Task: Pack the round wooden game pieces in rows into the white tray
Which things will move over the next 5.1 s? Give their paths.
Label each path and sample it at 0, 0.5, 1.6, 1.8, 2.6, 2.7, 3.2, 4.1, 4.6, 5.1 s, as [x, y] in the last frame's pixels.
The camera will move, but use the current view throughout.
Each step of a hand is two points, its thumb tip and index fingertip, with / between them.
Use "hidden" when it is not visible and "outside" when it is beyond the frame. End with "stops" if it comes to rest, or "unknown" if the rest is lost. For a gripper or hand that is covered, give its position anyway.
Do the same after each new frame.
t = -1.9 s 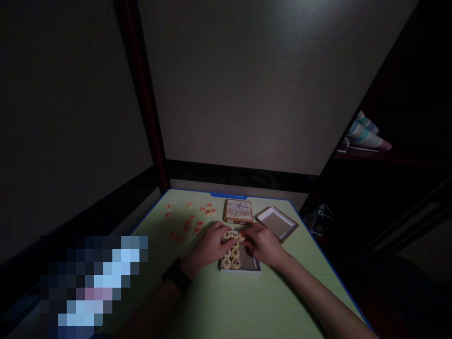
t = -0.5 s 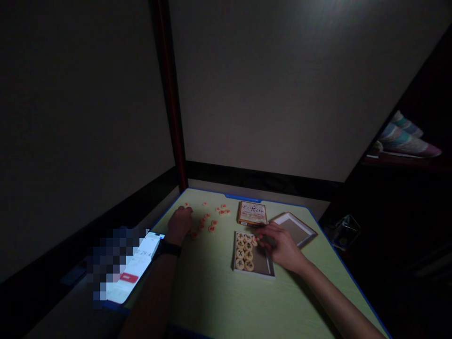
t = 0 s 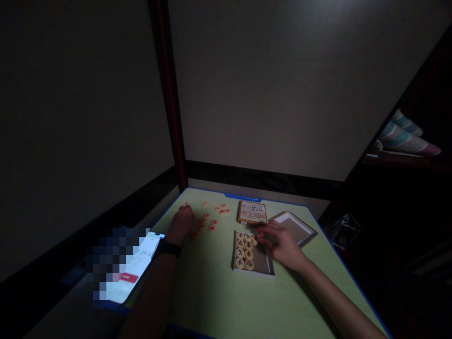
round wooden piece with red character: [205, 203] [205, 203] [203, 196] [203, 197] [254, 221] [258, 234] [257, 239] stops
round wooden piece with red character: hidden hidden hidden hidden [228, 219] [238, 227] [250, 237] hidden hidden hidden
left hand: [190, 213]/[191, 215] [192, 216]/[194, 219] [194, 218]/[196, 219] [198, 216]/[199, 217] [230, 220]/[230, 221] [241, 229]/[242, 228] [250, 239]/[254, 237] [251, 241]/[255, 239] [225, 218]/[231, 213] [198, 207]/[203, 204]
right hand: [260, 237]/[254, 234] [262, 231]/[256, 232] [206, 203]/[205, 203] [206, 204]/[204, 204] [255, 225]/[252, 222] [261, 238]/[259, 234] [264, 243]/[260, 240] [266, 245]/[259, 238] [266, 247]/[257, 232] [244, 222]/[237, 220]

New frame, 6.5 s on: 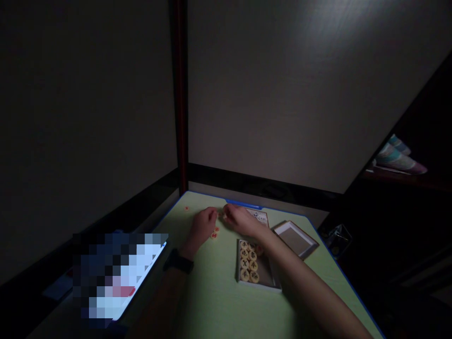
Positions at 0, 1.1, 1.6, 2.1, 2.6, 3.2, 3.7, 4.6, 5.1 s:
round wooden piece with red character: [225, 217] [263, 260] [259, 260] [259, 260] hidden hidden hidden hidden hidden
round wooden piece with red character: [216, 216] [242, 232] [243, 234] [245, 237] [257, 246] [259, 259] stops
left hand: [215, 212]/[219, 214] [246, 237]/[242, 232] [248, 240]/[243, 234] [247, 246]/[243, 234] [251, 253]/[255, 240] [243, 238]/[246, 236] [243, 238]/[246, 237] [238, 232]/[240, 233] [198, 211]/[195, 219]
right hand: [227, 218]/[224, 214] [271, 265]/[264, 268] [268, 265]/[258, 261] [263, 259]/[258, 253] [258, 249]/[258, 242] [260, 262]/[257, 259] [263, 263]/[257, 259] [264, 263]/[256, 257] [268, 257]/[264, 257]

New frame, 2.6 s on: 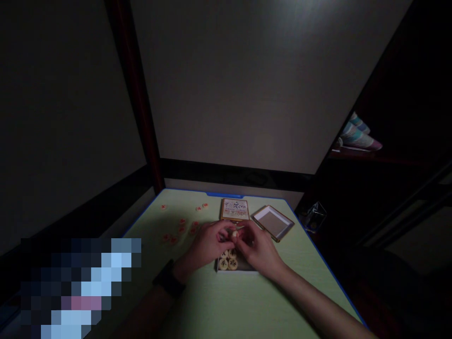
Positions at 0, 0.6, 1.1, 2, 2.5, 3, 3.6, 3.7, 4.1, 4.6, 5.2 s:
round wooden piece with red character: [234, 234] [239, 247] stops
left hand: [230, 242]/[234, 229] [222, 229]/[226, 226] [223, 229]/[226, 227] [218, 224]/[220, 224] [174, 208]/[173, 217] [184, 219]/[181, 224] [184, 215]/[180, 222] [185, 218]/[181, 224] [183, 220]/[184, 224] [193, 221]/[195, 217] [177, 212]/[182, 213]
right hand: [235, 237]/[235, 230] [240, 249]/[237, 246] [244, 249]/[239, 246] [244, 249]/[237, 245] [247, 243]/[243, 243] [248, 234]/[247, 235] [247, 226]/[245, 224] [248, 225]/[245, 223] [248, 223]/[246, 223] [247, 225]/[244, 225] [244, 227]/[240, 226]

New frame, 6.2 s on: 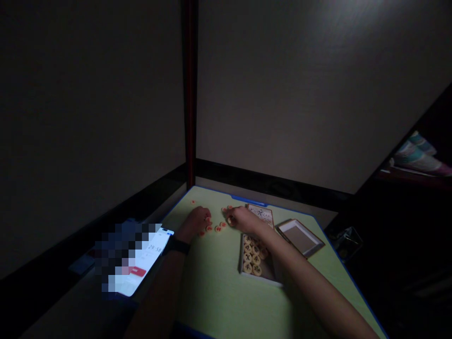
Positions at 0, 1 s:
left hand: [208, 222]/[210, 220] [179, 193]/[187, 197]
right hand: [233, 221]/[228, 224] [189, 204]/[190, 203]

